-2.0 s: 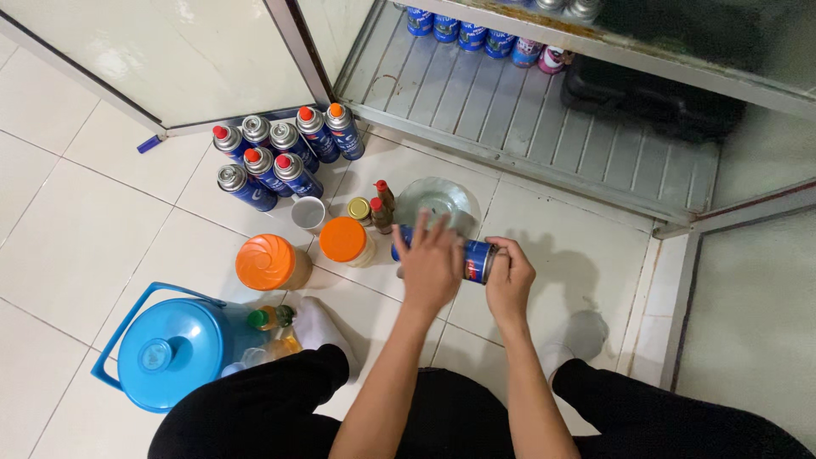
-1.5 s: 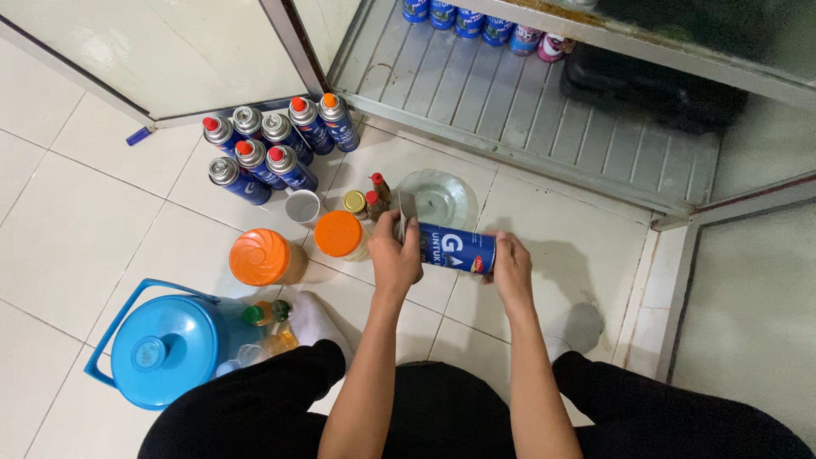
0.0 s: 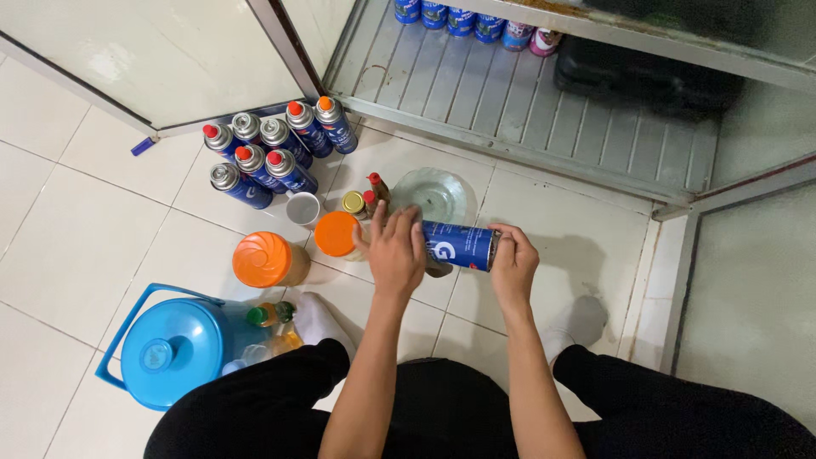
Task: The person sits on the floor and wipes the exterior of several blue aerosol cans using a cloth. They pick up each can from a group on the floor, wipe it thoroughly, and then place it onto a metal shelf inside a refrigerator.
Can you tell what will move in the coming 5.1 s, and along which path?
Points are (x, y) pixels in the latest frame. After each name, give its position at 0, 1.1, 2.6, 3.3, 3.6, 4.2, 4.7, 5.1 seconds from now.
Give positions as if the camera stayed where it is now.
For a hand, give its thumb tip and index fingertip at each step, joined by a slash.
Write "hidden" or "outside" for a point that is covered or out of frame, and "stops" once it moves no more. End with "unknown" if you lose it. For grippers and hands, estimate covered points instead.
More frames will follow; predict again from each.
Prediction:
blue aerosol can with red cap: (449, 244) (426, 249) (450, 249) (443, 245) (430, 247) (439, 245) (444, 248) (448, 247)
gray cloth: (431, 264) (470, 233) (450, 271) (412, 223) (480, 235) (409, 257) (441, 226) (433, 256)
left hand: (419, 225)/(417, 209) (463, 241)/(466, 225) (446, 234)/(447, 223) (409, 221)/(405, 208) (475, 248)/(474, 229) (398, 223)/(399, 215) (448, 238)/(445, 223) (430, 229)/(429, 216)
right hand: (509, 234)/(490, 226) (489, 241)/(477, 236) (498, 239)/(482, 235) (498, 233)/(480, 247) (492, 239)/(480, 240) (496, 241)/(475, 233) (493, 237)/(478, 234) (499, 240)/(484, 234)

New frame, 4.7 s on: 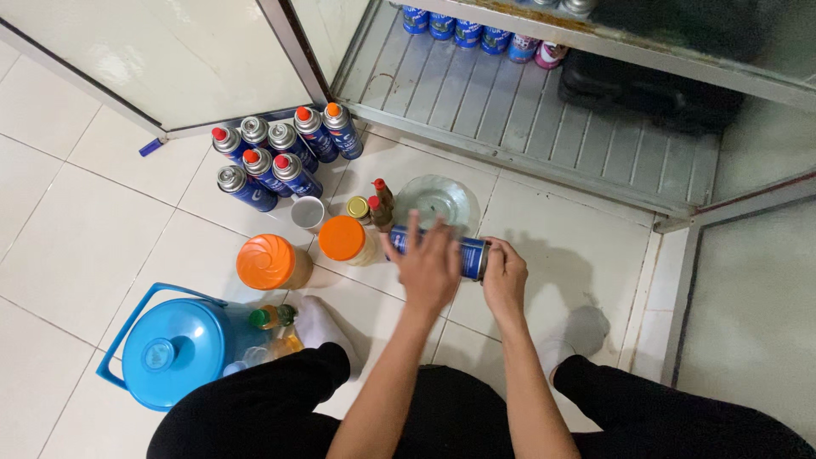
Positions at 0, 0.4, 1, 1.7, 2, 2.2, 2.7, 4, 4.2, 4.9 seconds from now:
blue aerosol can with red cap: (449, 254) (452, 253) (444, 253) (451, 252) (441, 250) (440, 252) (429, 247) (463, 246) (468, 267) (478, 265)
gray cloth: (446, 232) (438, 262) (408, 233) (458, 279) (410, 251) (407, 254) (472, 242) (435, 280) (424, 265) (462, 233)
left hand: (453, 244)/(450, 229) (435, 235)/(434, 222) (406, 227)/(402, 218) (453, 242)/(452, 227) (406, 228)/(401, 218) (398, 226)/(393, 216) (468, 251)/(466, 235) (410, 230)/(410, 229) (418, 225)/(413, 219) (462, 239)/(465, 225)
right hand: (497, 243)/(483, 240) (504, 247)/(488, 241) (496, 245)/(475, 249) (501, 243)/(485, 239) (499, 246)/(486, 235) (490, 243)/(470, 247) (491, 247)/(480, 238) (476, 253)/(501, 225) (469, 269)/(486, 227) (474, 250)/(482, 223)

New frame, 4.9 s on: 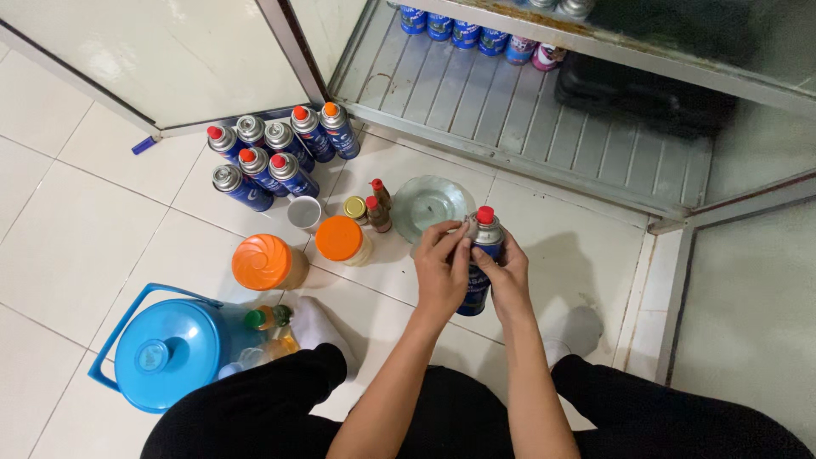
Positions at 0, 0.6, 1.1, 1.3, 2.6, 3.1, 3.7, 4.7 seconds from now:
blue aerosol can with red cap: (478, 265) (471, 278) (470, 275) (477, 274) (477, 277) (468, 278) (472, 276) (448, 238)
gray cloth: (464, 233) (458, 231) (452, 230) (465, 236) (467, 236) (453, 228) (454, 227) (422, 229)
left hand: (463, 239)/(467, 225) (456, 238)/(458, 232) (451, 234)/(452, 230) (470, 244)/(470, 235) (469, 242)/(467, 235) (448, 232)/(450, 228) (450, 234)/(454, 230) (437, 224)/(436, 216)

